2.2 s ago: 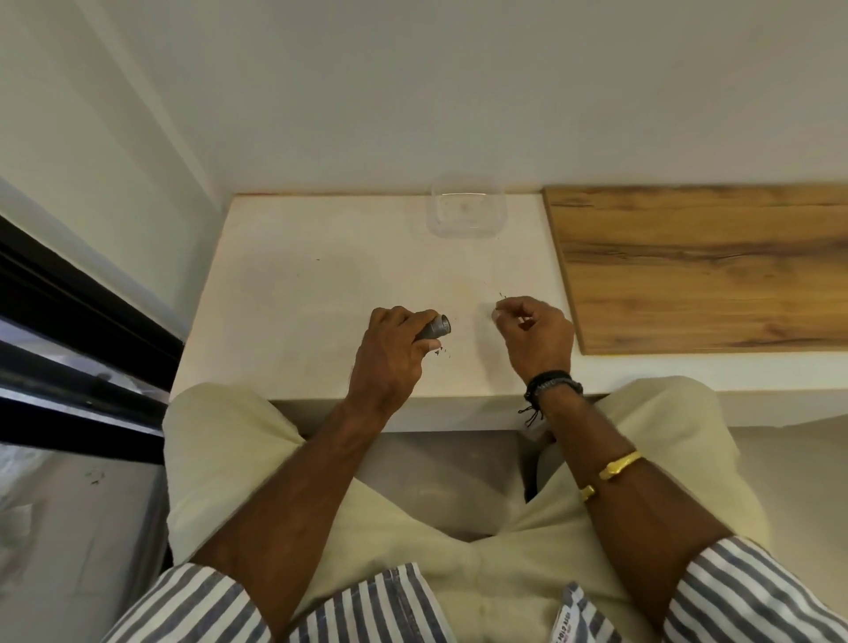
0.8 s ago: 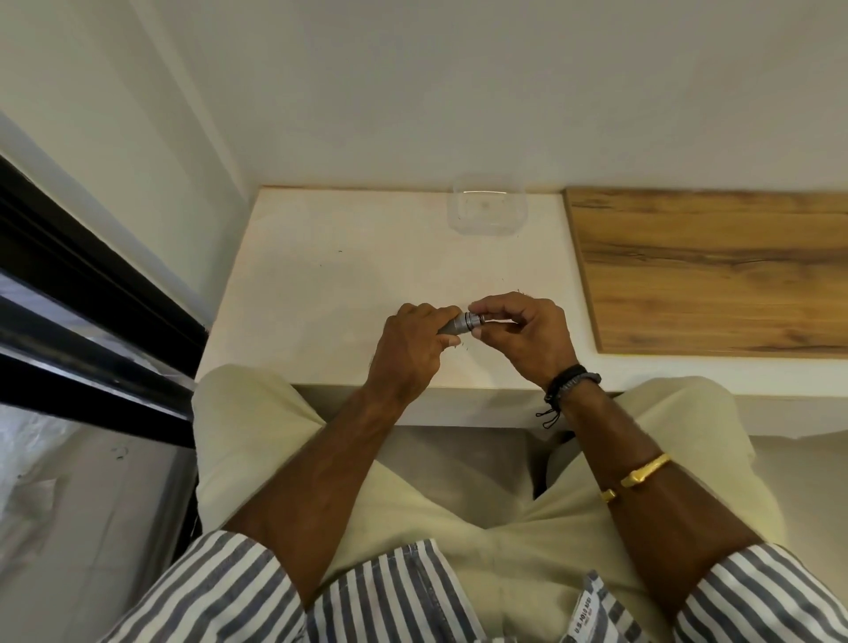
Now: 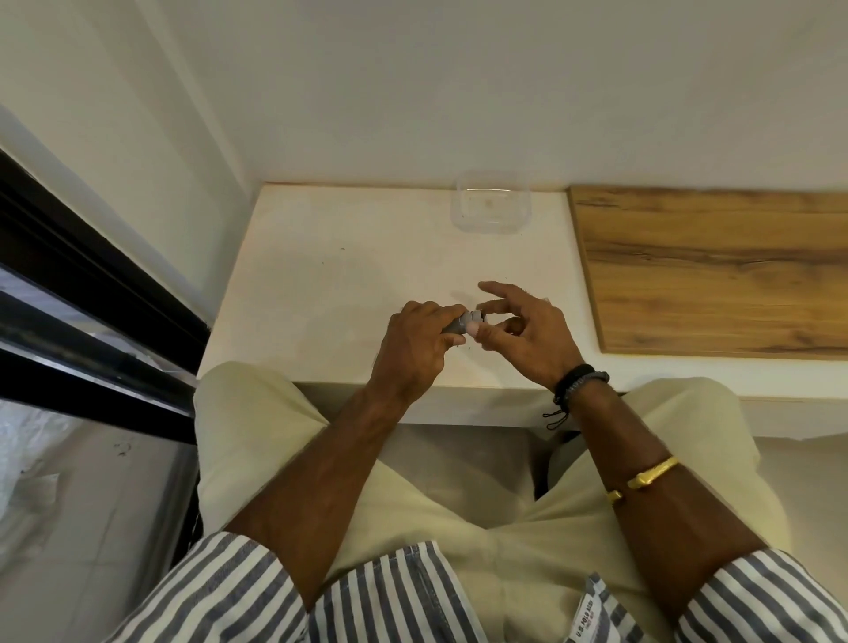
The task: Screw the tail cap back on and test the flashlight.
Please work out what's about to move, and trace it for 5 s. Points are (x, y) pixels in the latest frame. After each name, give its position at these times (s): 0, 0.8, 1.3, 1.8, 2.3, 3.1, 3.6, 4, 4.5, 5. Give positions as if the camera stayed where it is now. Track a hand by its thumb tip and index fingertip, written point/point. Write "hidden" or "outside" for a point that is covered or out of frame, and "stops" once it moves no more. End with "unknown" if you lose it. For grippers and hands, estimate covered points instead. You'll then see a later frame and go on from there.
silver flashlight body: (453, 325) (457, 329) (458, 328) (457, 328) (458, 328) (458, 330) (462, 333) (460, 320) (511, 314) (506, 309)
silver flashlight tail cap: (474, 318) (477, 323) (478, 325) (477, 323) (478, 322) (478, 323) (483, 316) (488, 310) (548, 300) (548, 299)
left hand: (458, 331)/(457, 311) (459, 336)/(460, 316) (461, 336)/(461, 316) (459, 335)/(458, 316) (460, 335)/(459, 315) (463, 336)/(462, 320) (466, 340)/(467, 321) (466, 329)/(459, 304) (396, 284)/(427, 290) (375, 276)/(418, 286)
right hand: (471, 319)/(480, 290) (480, 313)/(483, 332) (477, 325)/(481, 325) (478, 330)/(480, 314) (473, 331)/(480, 310) (480, 326)/(481, 317) (483, 310)/(496, 341) (473, 309)/(475, 316) (546, 290)/(528, 292) (545, 294)/(530, 293)

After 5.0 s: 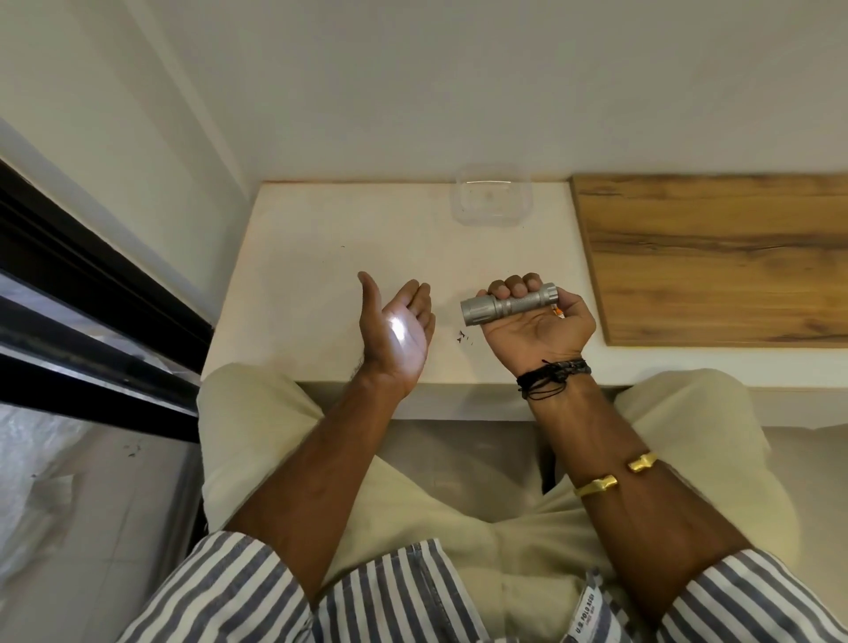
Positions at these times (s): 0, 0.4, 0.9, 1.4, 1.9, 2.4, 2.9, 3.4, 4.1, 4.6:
silver flashlight body: (506, 305) (509, 305) (508, 307) (504, 299) (519, 271) (531, 278) (527, 282) (522, 301) (503, 307) (476, 309)
silver flashlight tail cap: (549, 293) (551, 294) (551, 294) (543, 281) (535, 270) (560, 272) (565, 267) (558, 291) (547, 294) (492, 284)
left hand: (373, 274)/(418, 283) (367, 269)/(417, 280) (368, 274)/(419, 281) (367, 270)/(421, 280) (352, 273)/(399, 277) (346, 275)/(390, 279) (348, 273)/(394, 279) (369, 276)/(419, 287) (370, 278)/(421, 285) (446, 299)/(445, 287)
right hand: (545, 288)/(530, 287) (546, 289)/(529, 288) (549, 290)/(532, 290) (516, 288)/(522, 276) (500, 274)/(516, 254) (525, 279)/(528, 265) (532, 262)/(530, 262) (552, 272)/(547, 275) (542, 288)/(528, 287) (470, 307)/(472, 281)

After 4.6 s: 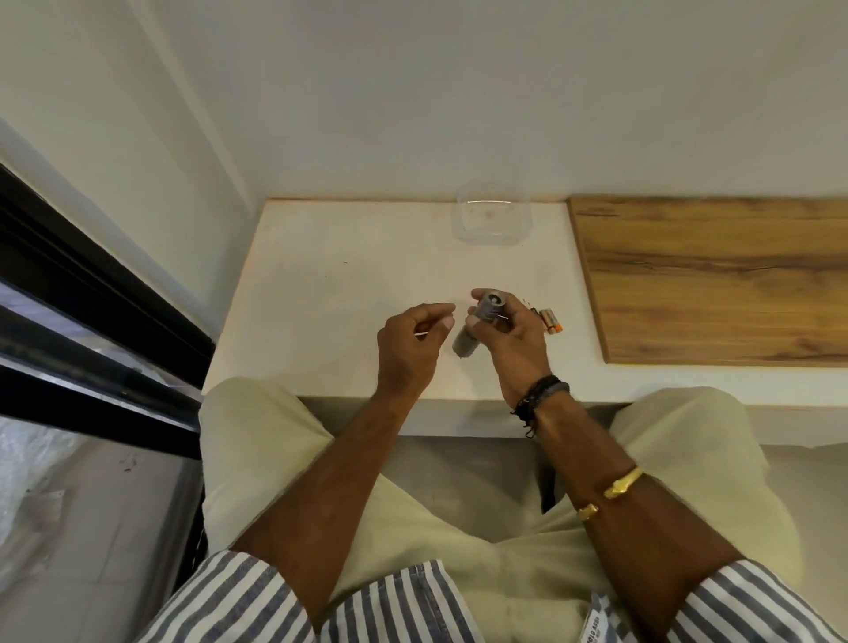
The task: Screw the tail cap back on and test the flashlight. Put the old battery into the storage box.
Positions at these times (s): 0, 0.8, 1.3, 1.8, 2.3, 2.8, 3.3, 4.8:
silver flashlight body: (477, 326) (416, 226) (410, 196) (415, 192) (413, 187) stops
silver flashlight tail cap: (493, 302) (418, 207) (410, 176) (415, 173) (414, 166) stops
black and copper battery: hidden (528, 303) hidden hidden hidden hidden hidden (512, 295)
pair of silver and orange batteries: (550, 321) (550, 321) hidden hidden hidden hidden hidden (540, 298)
left hand: (448, 316)/(447, 304) (416, 210)/(413, 198) (406, 180)/(405, 170) (410, 183)/(407, 171) (408, 178)/(405, 165) (403, 180)/(392, 173) (489, 251)/(485, 243) (506, 294)/(506, 296)
right hand: (472, 324)/(474, 299) (421, 218)/(423, 202) (412, 181)/(413, 172) (418, 192)/(418, 172) (416, 187)/(419, 173) (430, 188)/(433, 170) (515, 243)/(515, 234) (540, 301)/(539, 298)

